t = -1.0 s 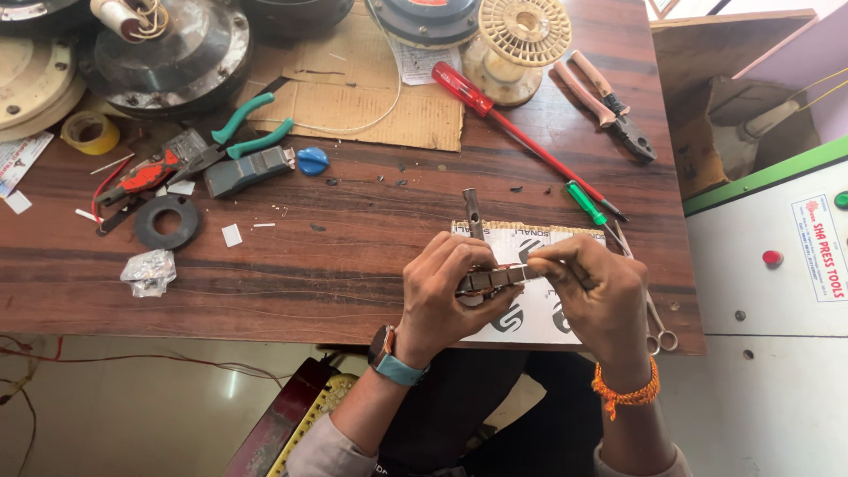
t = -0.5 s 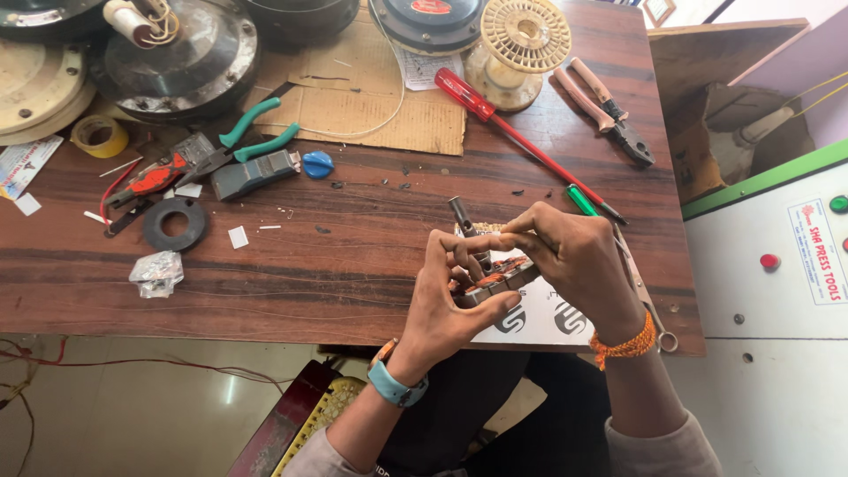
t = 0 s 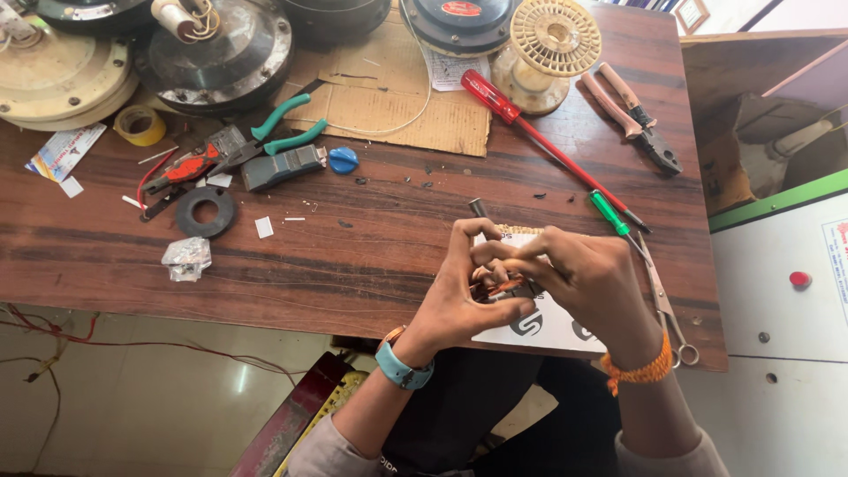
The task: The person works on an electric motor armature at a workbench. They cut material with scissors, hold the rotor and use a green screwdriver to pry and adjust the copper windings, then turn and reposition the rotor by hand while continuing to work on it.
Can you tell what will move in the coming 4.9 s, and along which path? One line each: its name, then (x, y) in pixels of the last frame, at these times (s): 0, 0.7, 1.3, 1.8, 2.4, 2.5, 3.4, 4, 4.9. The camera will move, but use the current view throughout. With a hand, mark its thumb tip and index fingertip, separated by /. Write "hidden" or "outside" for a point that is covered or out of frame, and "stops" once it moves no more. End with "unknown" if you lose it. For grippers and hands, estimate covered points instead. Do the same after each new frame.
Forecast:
motor armature with copper windings and shaft: (504, 281) (513, 260) (516, 260) (510, 276) (519, 298) (521, 301) (515, 304) (516, 311) (507, 306)
cream plastic wire spool: (546, 52) (546, 52) (546, 52) (546, 52) (552, 48) (549, 87) (526, 173) stops
left hand: (529, 305)/(496, 238) (520, 271)/(503, 230) (531, 274)/(521, 237) (518, 293)/(513, 265) (526, 318)/(532, 287) (525, 323)/(530, 291) (518, 327)/(526, 296) (511, 331)/(529, 308) (504, 335)/(516, 314)
right hand: (511, 264)/(524, 254) (523, 287)/(527, 295) (537, 284)/(541, 290) (621, 263)/(591, 271) (580, 43)/(585, 26) (590, 90)/(596, 63) (571, 160)/(558, 151) (548, 154)/(550, 137) (540, 157)/(549, 135)

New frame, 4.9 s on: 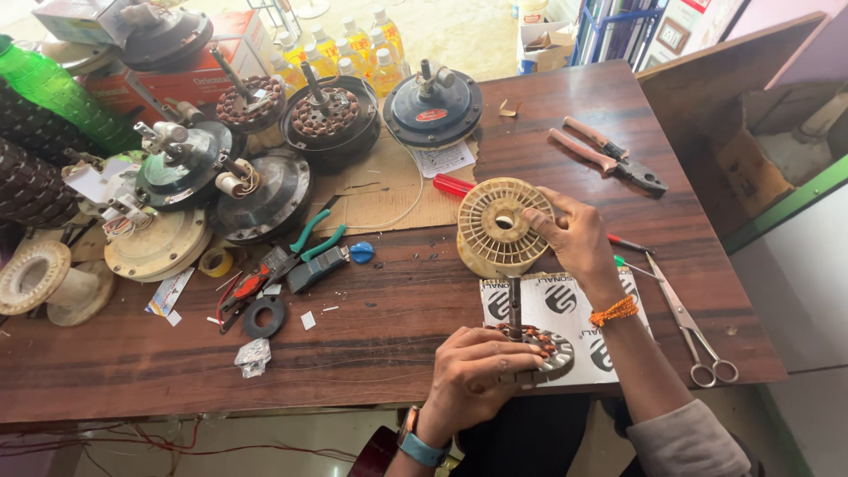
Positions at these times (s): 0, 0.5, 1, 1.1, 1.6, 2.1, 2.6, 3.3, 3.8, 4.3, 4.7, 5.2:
motor armature with copper windings and shaft: (526, 352) (518, 331) (512, 316) (514, 319) (517, 313) (516, 312) (521, 317) (517, 287) (516, 287) (521, 292) (521, 293) (518, 306)
left hand: (532, 382)/(535, 359) (525, 346)/(529, 318) (522, 335)/(520, 305) (519, 337)/(517, 307) (525, 328)/(515, 298) (522, 325)/(516, 302) (534, 339)/(503, 282) (511, 301)/(487, 251) (510, 298)/(488, 264) (527, 302)/(520, 276) (528, 300)/(518, 282) (537, 319)/(508, 283)
right hand: (526, 213)/(534, 191) (518, 208)/(523, 188) (585, 265)/(570, 263) (586, 312)/(569, 310) (528, 362)/(526, 345) (560, 315)/(561, 308) (520, 273)/(526, 266) (532, 310)/(538, 306) (523, 305)/(525, 303) (535, 330)/(535, 326) (567, 295)/(570, 286) (524, 275)/(527, 265)

